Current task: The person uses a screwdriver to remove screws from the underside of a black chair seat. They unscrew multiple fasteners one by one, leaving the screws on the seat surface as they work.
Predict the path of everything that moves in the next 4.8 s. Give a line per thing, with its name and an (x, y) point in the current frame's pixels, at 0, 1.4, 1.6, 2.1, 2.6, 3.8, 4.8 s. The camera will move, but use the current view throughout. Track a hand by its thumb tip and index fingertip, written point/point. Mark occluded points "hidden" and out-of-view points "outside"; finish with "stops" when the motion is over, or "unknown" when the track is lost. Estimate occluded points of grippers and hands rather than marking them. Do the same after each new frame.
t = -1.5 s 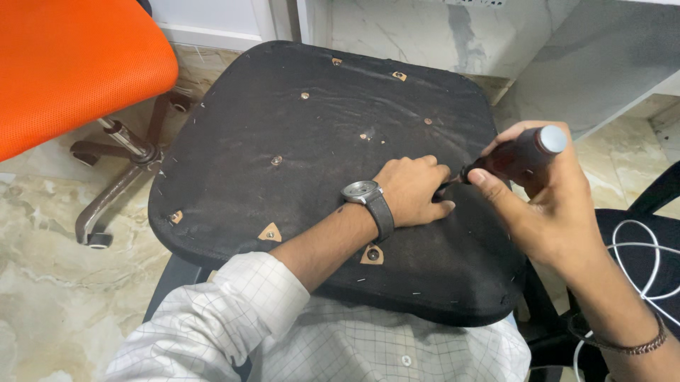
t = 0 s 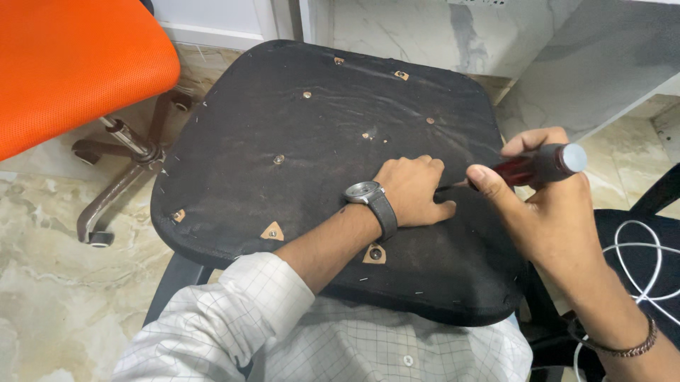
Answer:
red and black screwdriver: (523, 170) (507, 176) (511, 178) (509, 178) (502, 180) (493, 166) (483, 187)
right hand: (476, 178)/(511, 153) (473, 195)/(477, 171) (465, 192)/(493, 164) (470, 194)/(486, 168) (469, 201)/(500, 164) (471, 186)/(500, 150) (456, 202)/(483, 173)

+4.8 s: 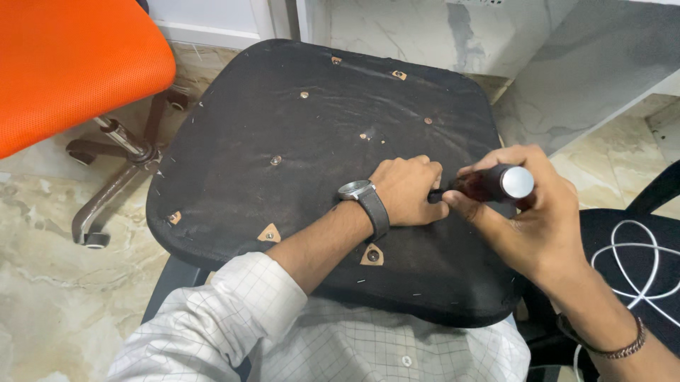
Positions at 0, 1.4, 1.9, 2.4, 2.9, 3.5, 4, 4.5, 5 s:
red and black screwdriver: (481, 186) (507, 187) (496, 177) (499, 162) (496, 158) (512, 175) (478, 191) (479, 174) (508, 173)
left hand: (445, 210)/(430, 186) (449, 210)/(430, 187) (448, 210)/(430, 189) (453, 229)/(429, 187) (451, 234)/(430, 190) (458, 223)/(432, 190) (455, 214)/(439, 191) stops
right hand: (454, 201)/(481, 171) (470, 196)/(490, 170) (481, 194)/(488, 156) (477, 180)/(495, 129) (470, 178)/(483, 136) (470, 176)/(508, 154) (454, 206)/(467, 175) (462, 197)/(470, 165) (465, 185)/(488, 160)

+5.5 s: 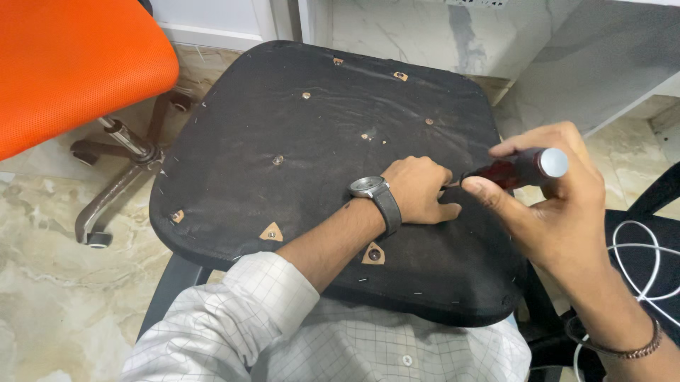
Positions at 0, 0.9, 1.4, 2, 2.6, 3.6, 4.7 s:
red and black screwdriver: (508, 173) (512, 193) (489, 201) (488, 171) (494, 157) (492, 154) (513, 165)
right hand: (472, 186)/(498, 154) (470, 184)/(513, 149) (452, 209)/(487, 183) (460, 185)/(475, 153) (465, 176)/(473, 151) (465, 174)/(479, 150) (468, 174)/(481, 153)

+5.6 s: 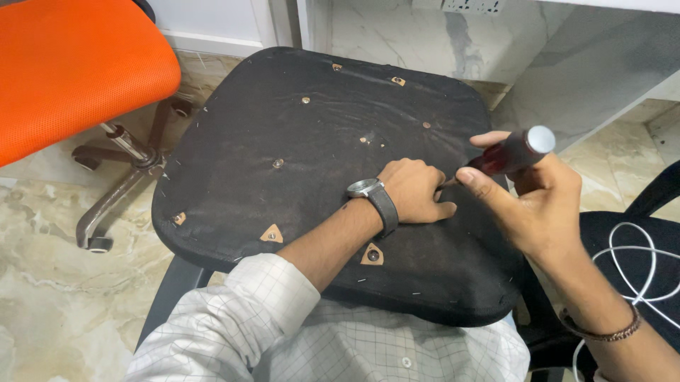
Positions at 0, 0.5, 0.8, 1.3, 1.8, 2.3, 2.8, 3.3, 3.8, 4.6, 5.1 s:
red and black screwdriver: (499, 158) (489, 171) (487, 166) (482, 179) (504, 166) (503, 182) (565, 148) (511, 154) (502, 156) (471, 166) (478, 161)
small black screw: hidden hidden hidden hidden hidden (433, 194) (413, 162) (407, 165) (406, 167) (421, 182) (423, 182)
left hand: (450, 210)/(428, 202) (451, 208)/(429, 199) (451, 209)/(430, 198) (448, 209)/(434, 198) (447, 210)/(435, 193) (447, 205)/(428, 201) (419, 162)/(417, 151) (412, 172)/(410, 163) (405, 171)/(410, 161) (436, 198)/(429, 187) (435, 199)/(431, 190)
right hand: (465, 177)/(476, 143) (460, 192)/(465, 155) (462, 192)/(469, 153) (459, 197)/(464, 168) (467, 184)/(484, 148) (469, 195)/(480, 170) (546, 135)/(557, 119) (490, 159)/(504, 136) (476, 165)/(494, 131) (454, 175)/(458, 159) (463, 165)/(468, 154)

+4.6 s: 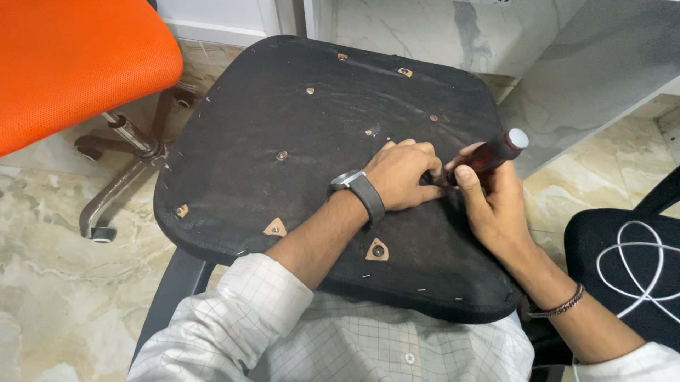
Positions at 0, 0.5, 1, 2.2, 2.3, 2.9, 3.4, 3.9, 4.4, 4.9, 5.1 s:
red and black screwdriver: (480, 161) (487, 156) (501, 153) (533, 155) (530, 151) (529, 148) (510, 142) (510, 143) (510, 142) (552, 138) (478, 154)
right hand: (462, 171)/(466, 154) (472, 160)/(477, 149) (488, 154)/(490, 142) (508, 151)/(530, 141) (509, 151)/(520, 140) (526, 153)/(514, 138) (498, 157)/(505, 136) (500, 160)/(506, 134) (499, 157)/(501, 134) (531, 148)/(541, 142) (465, 165)/(482, 158)

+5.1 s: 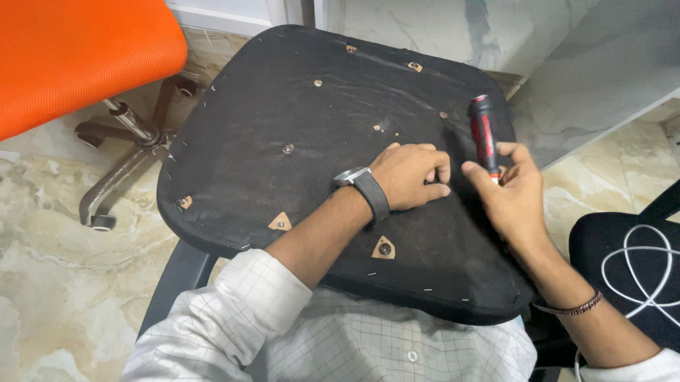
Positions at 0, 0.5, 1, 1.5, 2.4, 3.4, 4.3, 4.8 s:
red and black screwdriver: (487, 151) (509, 143) (534, 142) (582, 173) (561, 178) (570, 193) (564, 224) (569, 236)
black chair seat: (351, 166) (348, 167) (354, 171) (381, 176) (453, 163) (401, 173) (419, 178) (422, 174)
left hand: (444, 191)/(436, 184) (403, 202)/(397, 200) (395, 205)/(401, 204) (392, 214)/(404, 211) (386, 189)/(410, 175) (343, 156)/(349, 126) (362, 208)/(360, 159) (349, 200)/(363, 160)
right hand: (473, 162)/(490, 155) (493, 153)/(510, 152) (500, 145)/(511, 157) (539, 176)/(542, 186) (574, 203)/(582, 183) (564, 210)/(585, 183) (551, 235)/(570, 210) (548, 248)/(572, 226)

